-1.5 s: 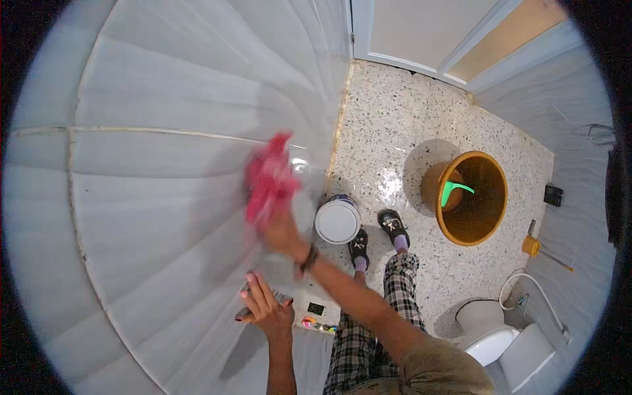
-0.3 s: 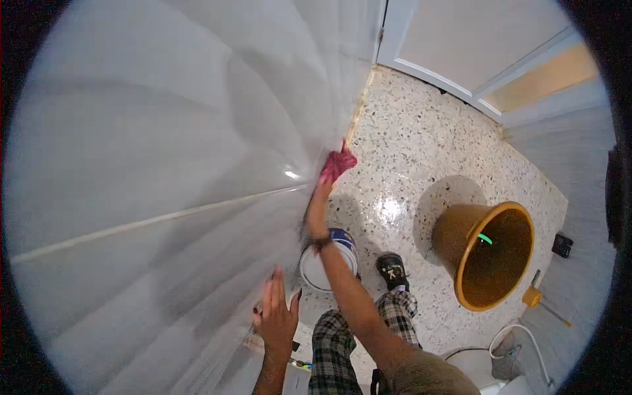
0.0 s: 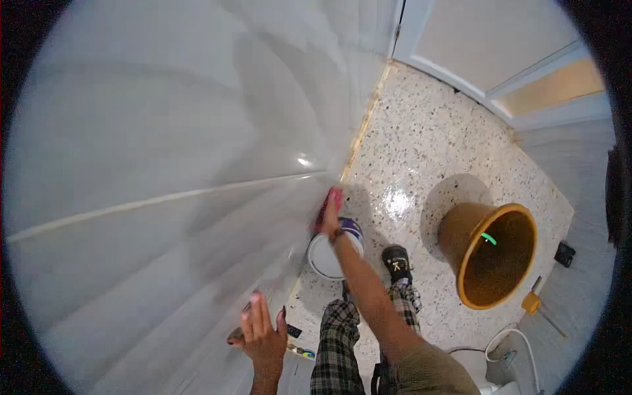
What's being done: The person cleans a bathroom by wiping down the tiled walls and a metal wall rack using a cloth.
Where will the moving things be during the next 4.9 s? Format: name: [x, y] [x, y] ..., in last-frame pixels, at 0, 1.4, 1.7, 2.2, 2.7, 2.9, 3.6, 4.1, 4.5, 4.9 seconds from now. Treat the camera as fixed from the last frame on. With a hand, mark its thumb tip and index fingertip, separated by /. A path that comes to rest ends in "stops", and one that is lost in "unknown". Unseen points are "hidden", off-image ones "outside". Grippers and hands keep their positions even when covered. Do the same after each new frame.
pink cleaning cloth: [330, 205] [271, 298] [228, 363] [279, 298] [282, 300] [271, 315] hidden hidden hidden hidden
left hand: [275, 311]/[257, 292] outside outside outside outside outside unknown
right hand: [336, 190]/[325, 188] [246, 307]/[266, 280] [208, 368]/[221, 337] [269, 312]/[282, 286] [266, 313]/[275, 293] [281, 302]/[280, 287] unknown

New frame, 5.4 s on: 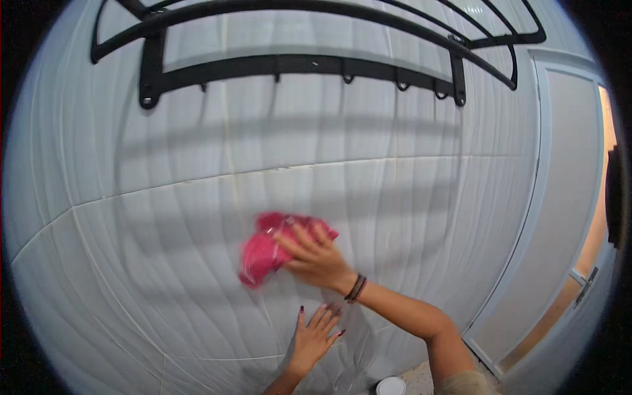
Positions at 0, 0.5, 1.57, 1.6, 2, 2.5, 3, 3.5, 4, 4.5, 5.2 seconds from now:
pink cleaning cloth: [281, 245] [359, 158] [404, 30] [394, 30] [357, 17] [367, 20] [426, 56] [275, 5] [231, 37] [265, 53] [307, 78]
left hand: [339, 334]/[339, 312] [312, 295]/[311, 272] [297, 276]/[293, 247] [298, 276]/[295, 247] [312, 256]/[309, 222] [353, 89]/[342, 56] [343, 88]/[331, 52] [257, 95]/[256, 56] [174, 118]/[181, 95] [197, 107]/[199, 79] [202, 110]/[197, 84]
right hand: [290, 264]/[284, 254] [371, 169]/[367, 152] [363, 34]/[363, 26] [360, 34]/[359, 27] [358, 33]/[347, 23] [377, 37]/[373, 21] [409, 85]/[409, 62] [263, 49]/[265, 36] [235, 78]/[235, 50] [253, 86]/[263, 63] [310, 108]/[296, 82]

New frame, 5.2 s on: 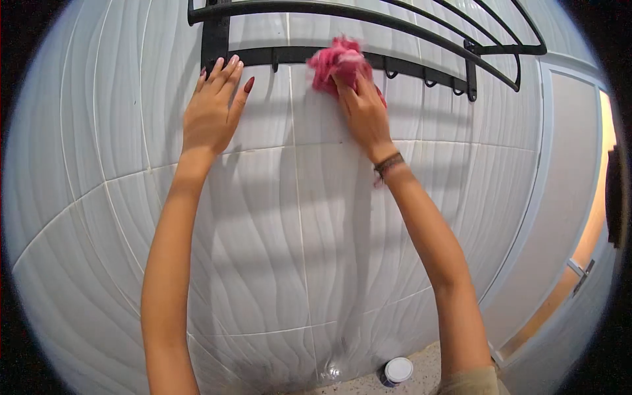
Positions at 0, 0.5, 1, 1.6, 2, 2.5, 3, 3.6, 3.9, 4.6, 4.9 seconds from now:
pink cleaning cloth: [342, 68] [383, 79] [359, 50] [390, 107] [411, 56] [410, 66] [445, 85] [444, 78] [476, 109] [487, 88] [470, 67]
left hand: [244, 88]/[239, 64] [241, 93]/[241, 67] [242, 95]/[241, 67] [338, 107]/[332, 63] [389, 94]/[388, 64] [399, 91]/[394, 65] [435, 106]/[447, 85] [444, 93]/[440, 80] [452, 113]/[461, 91] [476, 112]/[466, 100] [469, 116]/[463, 102]
right hand: [342, 94]/[332, 71] [371, 102]/[384, 79] [354, 66]/[352, 40] [394, 128]/[388, 109] [405, 75]/[403, 56] [401, 82]/[403, 64] [443, 100]/[443, 85] [436, 92]/[436, 82] [467, 121]/[469, 109] [480, 98]/[481, 84] [470, 77]/[469, 62]

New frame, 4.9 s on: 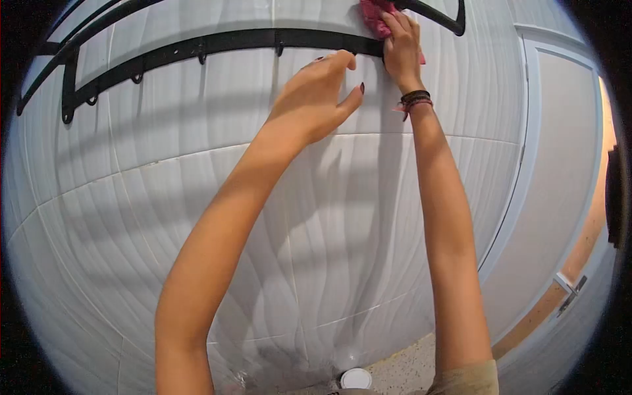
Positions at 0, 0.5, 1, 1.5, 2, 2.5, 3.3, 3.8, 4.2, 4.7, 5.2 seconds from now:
pink cleaning cloth: [385, 20] [371, 119] [387, 93] [182, 42] [139, 110] [48, 113] [54, 87] [76, 63] [100, 211] [59, 140] [171, 297]
left hand: [358, 87]/[347, 67] [313, 158]/[322, 133] [129, 162]/[128, 141] [58, 161]/[53, 136] [56, 178]/[49, 156] [56, 179]/[48, 157] [56, 179]/[49, 156] [49, 181]/[47, 163] [51, 206]/[47, 187] [42, 227]/[37, 210] [112, 284]/[114, 267]
right hand: [389, 34]/[382, 12] [380, 137]/[371, 119] [374, 113]/[379, 88] [181, 63]/[176, 38] [147, 142]/[133, 118] [57, 126]/[47, 114] [66, 97]/[57, 93] [74, 81]/[73, 62] [108, 217]/[94, 203] [42, 143]/[29, 131] [170, 312]/[168, 297]

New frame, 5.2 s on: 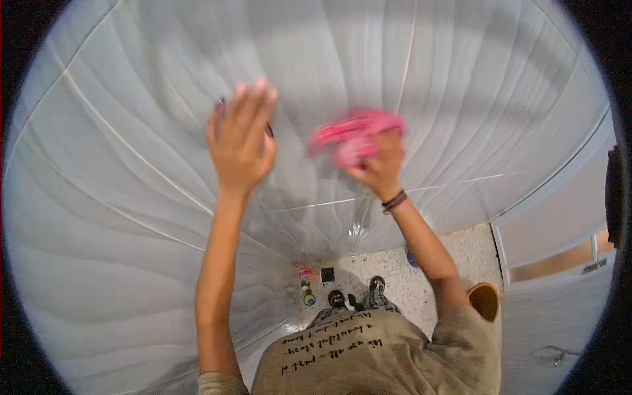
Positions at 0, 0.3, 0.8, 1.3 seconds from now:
pink cleaning cloth: [357, 136] [385, 66] [383, 55] [424, 151]
left hand: [259, 128]/[267, 94] [277, 182]/[267, 155] [303, 218]/[285, 205] [368, 227]/[352, 221]
right hand: [346, 162]/[356, 137] [375, 48]/[407, 6] [363, 94]/[367, 61] [410, 167]/[413, 151]

